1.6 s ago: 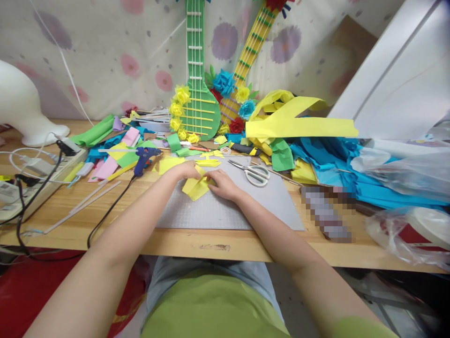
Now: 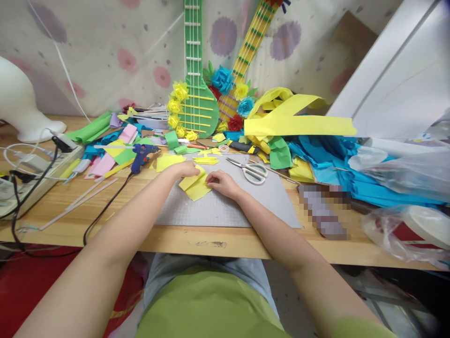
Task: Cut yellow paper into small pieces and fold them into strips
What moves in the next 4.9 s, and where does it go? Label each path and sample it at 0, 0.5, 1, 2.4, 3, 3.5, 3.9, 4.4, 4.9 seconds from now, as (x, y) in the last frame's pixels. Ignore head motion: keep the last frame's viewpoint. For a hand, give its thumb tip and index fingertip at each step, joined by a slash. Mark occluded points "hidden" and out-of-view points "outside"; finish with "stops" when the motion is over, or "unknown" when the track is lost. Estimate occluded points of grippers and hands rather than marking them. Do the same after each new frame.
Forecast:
folded yellow paper sheet: (195, 186) (199, 190) (202, 190) (210, 179) stops
left hand: (199, 174)/(196, 174) (204, 166)/(200, 176) (202, 182)/(195, 169) (206, 168)/(207, 168) (210, 175)/(208, 169) (206, 173)/(203, 169) (205, 168)/(206, 167) stops
right hand: (209, 185)/(206, 183) (213, 190)/(210, 188) (211, 179)/(212, 176) (219, 168)/(219, 166) stops

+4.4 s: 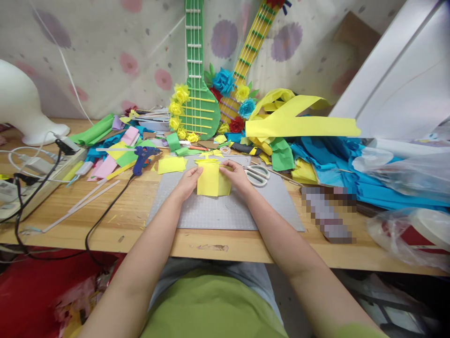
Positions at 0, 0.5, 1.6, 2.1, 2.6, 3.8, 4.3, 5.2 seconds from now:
left hand: (204, 168)/(209, 167) (205, 168)/(208, 170) (205, 168)/(210, 168) (205, 170)/(210, 168) (202, 167)/(207, 166) (208, 174)/(209, 173) (211, 180)/(212, 176) (212, 185)/(212, 177)
right hand: (220, 169)/(221, 168) (218, 169)/(222, 169) (210, 166)/(212, 169) (205, 165)/(208, 167) (207, 164)/(209, 159) (210, 171)/(213, 164) stops

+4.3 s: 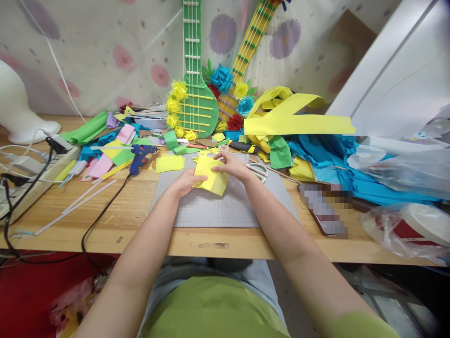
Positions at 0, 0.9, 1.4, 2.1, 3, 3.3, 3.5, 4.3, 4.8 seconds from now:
folded yellow paper sheet: (211, 176) (210, 175) (212, 178) (209, 158) (204, 167) (208, 166) (207, 166) (204, 165) (203, 166)
left hand: (210, 179)/(211, 175) (211, 183)/(211, 175) (213, 177)/(211, 176) (200, 168)/(205, 158) (200, 167)/(201, 162) (202, 168)/(202, 165) (201, 169)/(202, 165) (201, 164)/(200, 159) (201, 165)/(199, 159)
right hand: (212, 170)/(215, 161) (210, 173)/(213, 162) (213, 176)/(217, 165) (225, 152)/(222, 158) (212, 165)/(218, 160) (214, 161)/(222, 159) (212, 164)/(222, 159) stops

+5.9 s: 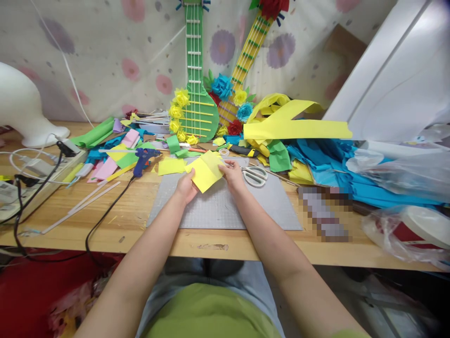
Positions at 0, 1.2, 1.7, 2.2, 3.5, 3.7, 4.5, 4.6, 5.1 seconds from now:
folded yellow paper sheet: (206, 171) (195, 169) (190, 167) (190, 167) (190, 168) (189, 168) (192, 171) stops
white-handled scissors: (252, 174) (249, 170) (231, 178) (220, 177) (221, 177) (221, 176) (218, 177) stops
left hand: (194, 168)/(200, 165) (182, 167)/(189, 161) (176, 165)/(182, 158) (176, 166)/(183, 159) (178, 166)/(184, 159) (178, 166)/(184, 159) (181, 167)/(189, 160) stops
right hand: (218, 166)/(226, 162) (250, 173)/(252, 169) (230, 188)/(232, 188) (218, 179)/(219, 188) (218, 184)/(224, 186) (219, 184)/(224, 186) (214, 178)/(218, 187) stops

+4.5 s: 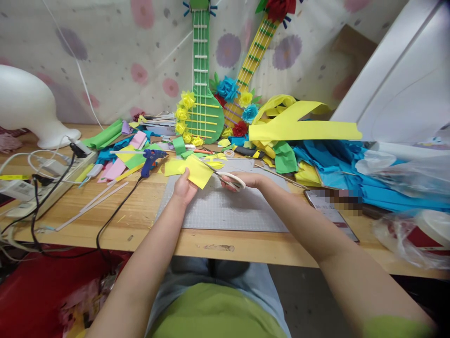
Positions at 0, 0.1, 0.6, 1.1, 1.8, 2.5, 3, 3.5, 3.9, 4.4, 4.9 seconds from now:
right hand: (220, 179)/(224, 188) (219, 178)/(223, 188) (220, 176)/(222, 187) (218, 177)/(222, 187) (219, 181)/(226, 187) (215, 176)/(221, 183) (214, 177)/(221, 184) (217, 174)/(222, 185) (217, 174)/(223, 184) (215, 175)/(221, 182) (231, 174)/(232, 183)

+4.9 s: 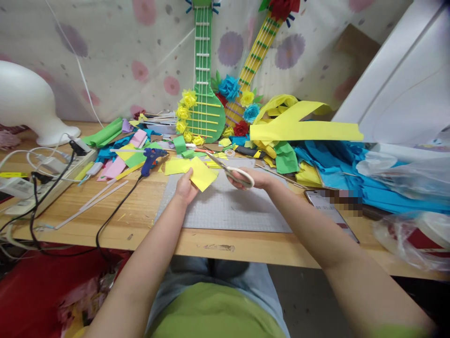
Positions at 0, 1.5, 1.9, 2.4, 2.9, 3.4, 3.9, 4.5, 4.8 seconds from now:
folded yellow paper sheet: (202, 175) (232, 173) (231, 172) (235, 171) (228, 178) (204, 173) (203, 170) (201, 167) (198, 170)
white-handled scissors: (232, 172) (272, 178) stops
small yellow paper rectangle: hidden (203, 176) (203, 176) (204, 177) (144, 185) (145, 202) stops
left hand: (192, 167)/(200, 162) (198, 183)/(200, 182) (188, 182)/(190, 180) (197, 174)/(198, 173) (157, 170)/(153, 170) (199, 171)/(196, 160) (196, 172)/(190, 166) (185, 169)/(186, 166) (184, 169)/(185, 166)
right hand: (232, 173)/(233, 182) (235, 175)/(238, 168) (233, 172)/(236, 166) (236, 172)/(240, 166) (231, 179)/(228, 173) (208, 174)/(205, 169) (212, 171)/(218, 167) (214, 171)/(216, 168) (215, 176)/(213, 175)

